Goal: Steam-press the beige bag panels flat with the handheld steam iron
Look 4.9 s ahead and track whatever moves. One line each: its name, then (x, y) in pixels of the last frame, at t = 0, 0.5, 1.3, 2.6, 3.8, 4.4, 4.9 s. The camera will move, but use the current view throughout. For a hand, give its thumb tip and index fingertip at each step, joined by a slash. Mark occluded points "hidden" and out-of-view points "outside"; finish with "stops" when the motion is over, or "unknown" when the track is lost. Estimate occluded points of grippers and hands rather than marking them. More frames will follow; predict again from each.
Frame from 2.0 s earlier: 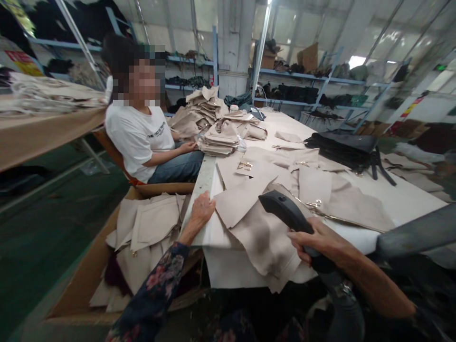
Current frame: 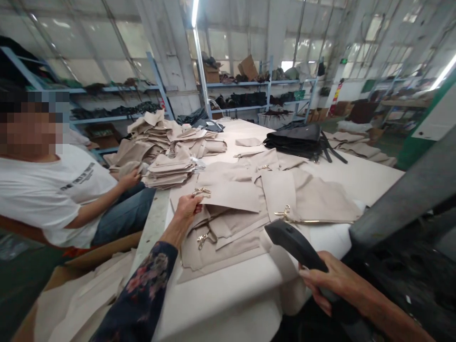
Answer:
black handheld steam iron with hose: (298, 246) (316, 301) (278, 278) (283, 300) (306, 272) (285, 248) (310, 302)
beige bag panel with gold clasp and zipper: (230, 211) (228, 291) (212, 255) (215, 264) (221, 281) (227, 280) hidden
left hand: (205, 197)/(200, 200) (209, 296)/(211, 269) (235, 298)/(244, 280) (237, 299)/(243, 281) (236, 297)/(243, 280) (232, 297)/(239, 286) (181, 240)/(177, 252)
right hand: (297, 272)/(306, 283) outside (272, 304)/(292, 319) outside (302, 305)/(323, 322) (280, 268)/(295, 281) outside

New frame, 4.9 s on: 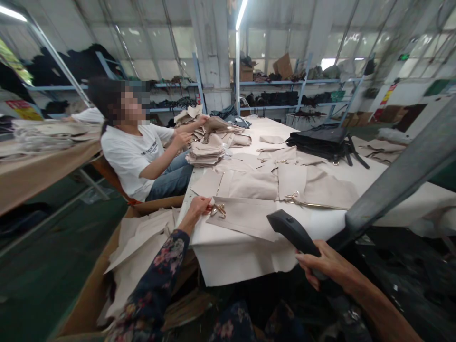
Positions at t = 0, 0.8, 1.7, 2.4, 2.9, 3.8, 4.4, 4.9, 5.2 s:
black handheld steam iron with hose: (296, 234) (299, 254) (309, 245) (270, 239) (270, 234) (266, 233) (280, 208) (269, 201) (272, 191)
beige bag panel with gold clasp and zipper: (246, 205) hidden (249, 191) (256, 195) (253, 195) (260, 200) (261, 218) (263, 224) (263, 226)
right hand: (295, 255)/(302, 265) (299, 288)/(308, 295) (311, 279)/(316, 284) (268, 262)/(280, 269) (268, 253)/(279, 262) (266, 252)/(272, 257) (277, 231)/(283, 236) (264, 215)/(274, 225) (266, 209)/(275, 219)

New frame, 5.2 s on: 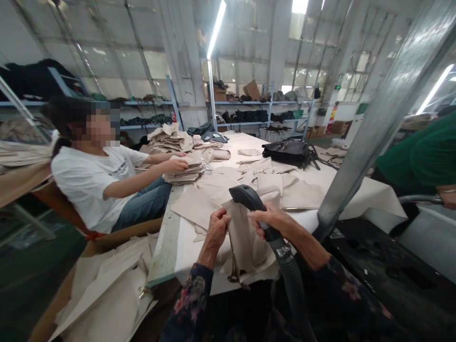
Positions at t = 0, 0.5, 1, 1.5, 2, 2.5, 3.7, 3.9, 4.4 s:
black handheld steam iron with hose: (253, 201) (250, 209) (274, 202) (302, 245) (266, 241) (273, 226) (236, 218) (231, 215) (235, 206)
beige bag panel with gold clasp and zipper: (249, 237) (249, 239) (203, 188) (197, 233) (195, 233) (194, 233) (203, 247) stops
left hand: (232, 217)/(234, 214) (233, 219)/(234, 217) (167, 157)/(164, 161) (241, 238)/(241, 237) (239, 246)/(243, 237) (239, 246)/(243, 237) (220, 225)/(225, 211) stops
right hand: (250, 220)/(259, 228) (245, 224)/(255, 234) (271, 221)/(280, 233) (303, 267)/(314, 279) (265, 259)/(277, 268) (273, 244)/(283, 252) (233, 230)/(242, 236) (226, 226)/(234, 231) (230, 220)/(238, 226)

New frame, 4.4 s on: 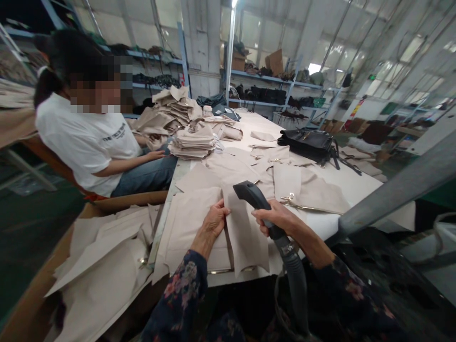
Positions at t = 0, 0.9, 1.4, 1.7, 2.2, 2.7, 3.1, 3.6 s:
black handheld steam iron with hose: (257, 199) (271, 193) (282, 214) (267, 206) (262, 199) (274, 193) (268, 205) (290, 206)
left hand: (230, 214)/(235, 198) (231, 214)/(236, 199) (249, 216)/(249, 207) (249, 218)/(246, 206) (249, 218)/(246, 206) (248, 218)/(246, 207) (249, 219)/(246, 206) (234, 227)/(237, 217)
right hand: (250, 214)/(259, 222) (263, 206)/(270, 213) (279, 230)/(288, 241) (261, 215)/(269, 222) (261, 213)/(268, 217) (266, 203)/(274, 206) (262, 215)/(271, 222) (287, 224)/(300, 235)

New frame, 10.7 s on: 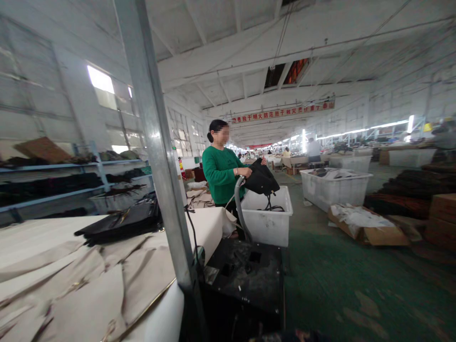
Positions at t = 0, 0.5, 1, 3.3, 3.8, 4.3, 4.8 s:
black handheld steam iron with hose: hidden hidden (189, 330) hidden hidden (174, 333) outside

